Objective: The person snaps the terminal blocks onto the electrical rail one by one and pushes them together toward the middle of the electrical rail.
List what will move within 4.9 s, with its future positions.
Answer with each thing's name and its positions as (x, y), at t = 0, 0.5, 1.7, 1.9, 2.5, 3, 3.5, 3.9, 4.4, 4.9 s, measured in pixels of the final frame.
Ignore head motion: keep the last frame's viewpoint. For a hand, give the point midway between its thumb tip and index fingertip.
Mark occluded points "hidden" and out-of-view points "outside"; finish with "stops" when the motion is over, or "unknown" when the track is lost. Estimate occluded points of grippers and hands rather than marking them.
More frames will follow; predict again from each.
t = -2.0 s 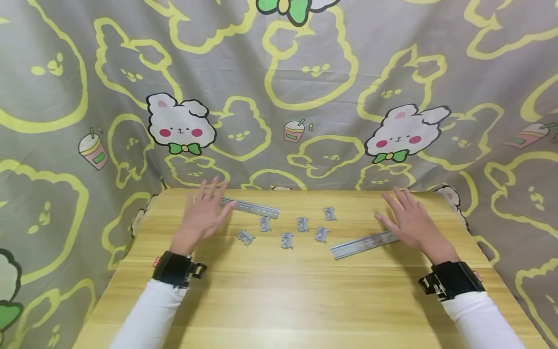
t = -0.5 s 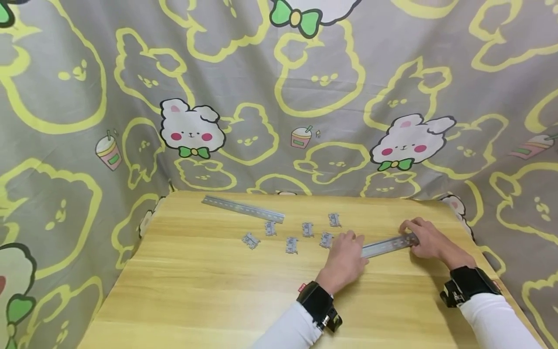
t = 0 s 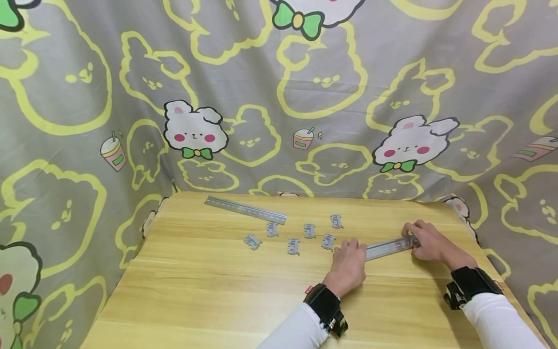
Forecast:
slotted metal DIN rail: (383, 249) (383, 252) (335, 271) (323, 272) (302, 268) (294, 266) (298, 266) stops
gray terminal block: (329, 241) (329, 241) (329, 241) (329, 241) (329, 241) (329, 241) (329, 241) (328, 239) (344, 244) (355, 249)
left hand: (366, 263) (359, 268) (301, 272) (289, 273) (268, 266) (262, 265) stops
right hand: (414, 245) (414, 249) (368, 275) (357, 278) (335, 274) (329, 272) (329, 253) (326, 243) (342, 247) (354, 251)

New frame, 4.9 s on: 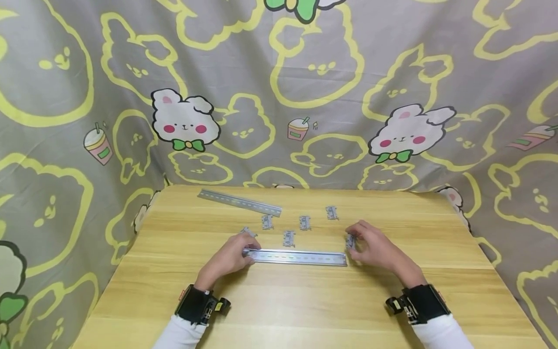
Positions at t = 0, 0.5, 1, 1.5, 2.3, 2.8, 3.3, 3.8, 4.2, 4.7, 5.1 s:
gray terminal block: (350, 241) (349, 252) (348, 255) (343, 256) (318, 256) (303, 254) (294, 254) stops
gray terminal block: (289, 238) (289, 238) (289, 238) (289, 238) (289, 238) (289, 238) (289, 238) (289, 238) (289, 238) (285, 232) (283, 228)
right hand: (349, 243) (351, 254) (350, 259) (345, 260) (319, 258) (304, 257) (294, 257) (294, 253) (286, 233) (284, 240) (282, 236)

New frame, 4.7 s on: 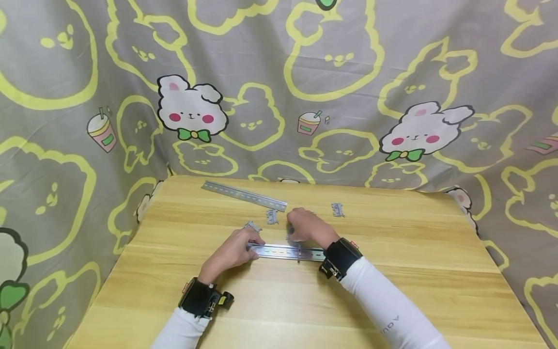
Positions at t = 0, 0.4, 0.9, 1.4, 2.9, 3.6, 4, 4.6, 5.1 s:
gray terminal block: (290, 228) (289, 224) (307, 219) (340, 234) (352, 256) (331, 254) (320, 252) (307, 251) (304, 251)
right hand: (290, 236) (288, 233) (303, 224) (338, 237) (356, 258) (334, 256) (322, 255) (309, 254) (306, 254)

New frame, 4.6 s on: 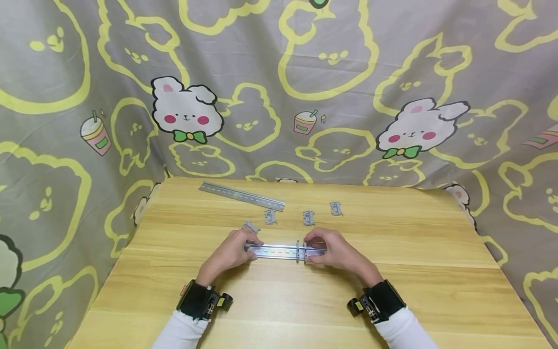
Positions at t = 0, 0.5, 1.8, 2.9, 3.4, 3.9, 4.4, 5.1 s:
gray terminal block: (309, 218) (309, 218) (309, 218) (354, 252) (353, 255) (354, 254) (349, 254) (322, 252)
right hand: (307, 254) (304, 253) (305, 222) (356, 253) (356, 257) (357, 256) (351, 255) (324, 254)

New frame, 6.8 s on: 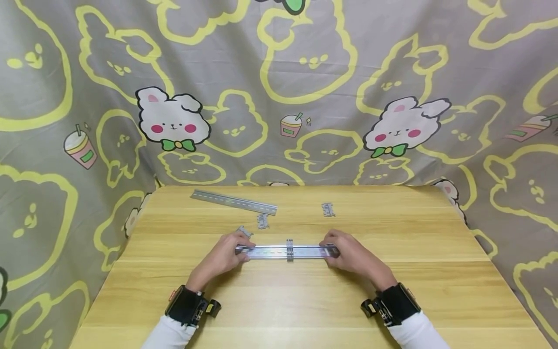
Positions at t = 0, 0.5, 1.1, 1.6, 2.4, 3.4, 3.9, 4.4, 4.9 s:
slotted metal DIN rail: (288, 252) (287, 242) (286, 235) stops
slotted metal DIN rail: (234, 202) (234, 202) (234, 202) (234, 202) (234, 202) (236, 202) (244, 196) (267, 209) (284, 239)
gray terminal block: (288, 250) (287, 240) (287, 233) stops
gray terminal block: (289, 250) (288, 240) (288, 233) stops
gray terminal block: (292, 250) (291, 240) (291, 233) stops
left hand: (251, 255) (251, 245) (252, 239) (249, 232) (210, 195) (210, 200) (213, 195) (231, 215) (245, 245)
right hand: (323, 256) (321, 246) (320, 238) (317, 228) (271, 200) (271, 211) (279, 202) (313, 210) (327, 242)

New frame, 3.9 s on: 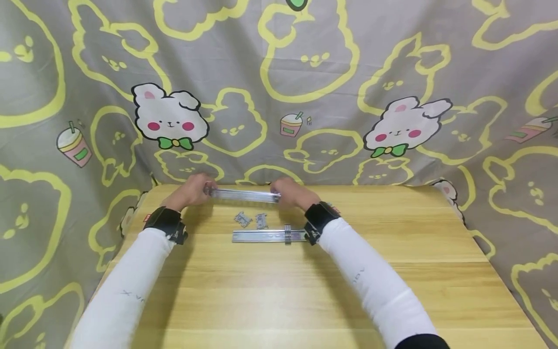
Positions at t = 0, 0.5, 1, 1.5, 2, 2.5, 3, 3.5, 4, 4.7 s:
slotted metal DIN rail: (242, 196) (267, 210) (284, 240) (291, 262) (291, 266) (292, 263) stops
gray terminal block: (327, 209) (327, 209) (327, 209) (327, 209) (327, 209) (327, 209) (327, 209) (327, 208) (327, 208) (345, 246)
left hand: (211, 194) (230, 215) (244, 246) (253, 264) (255, 268) (255, 265) (256, 265) (254, 263) stops
right hand: (279, 201) (313, 211) (327, 244) (333, 265) (330, 268) (328, 266) (327, 263) (327, 210) (325, 211) (346, 247)

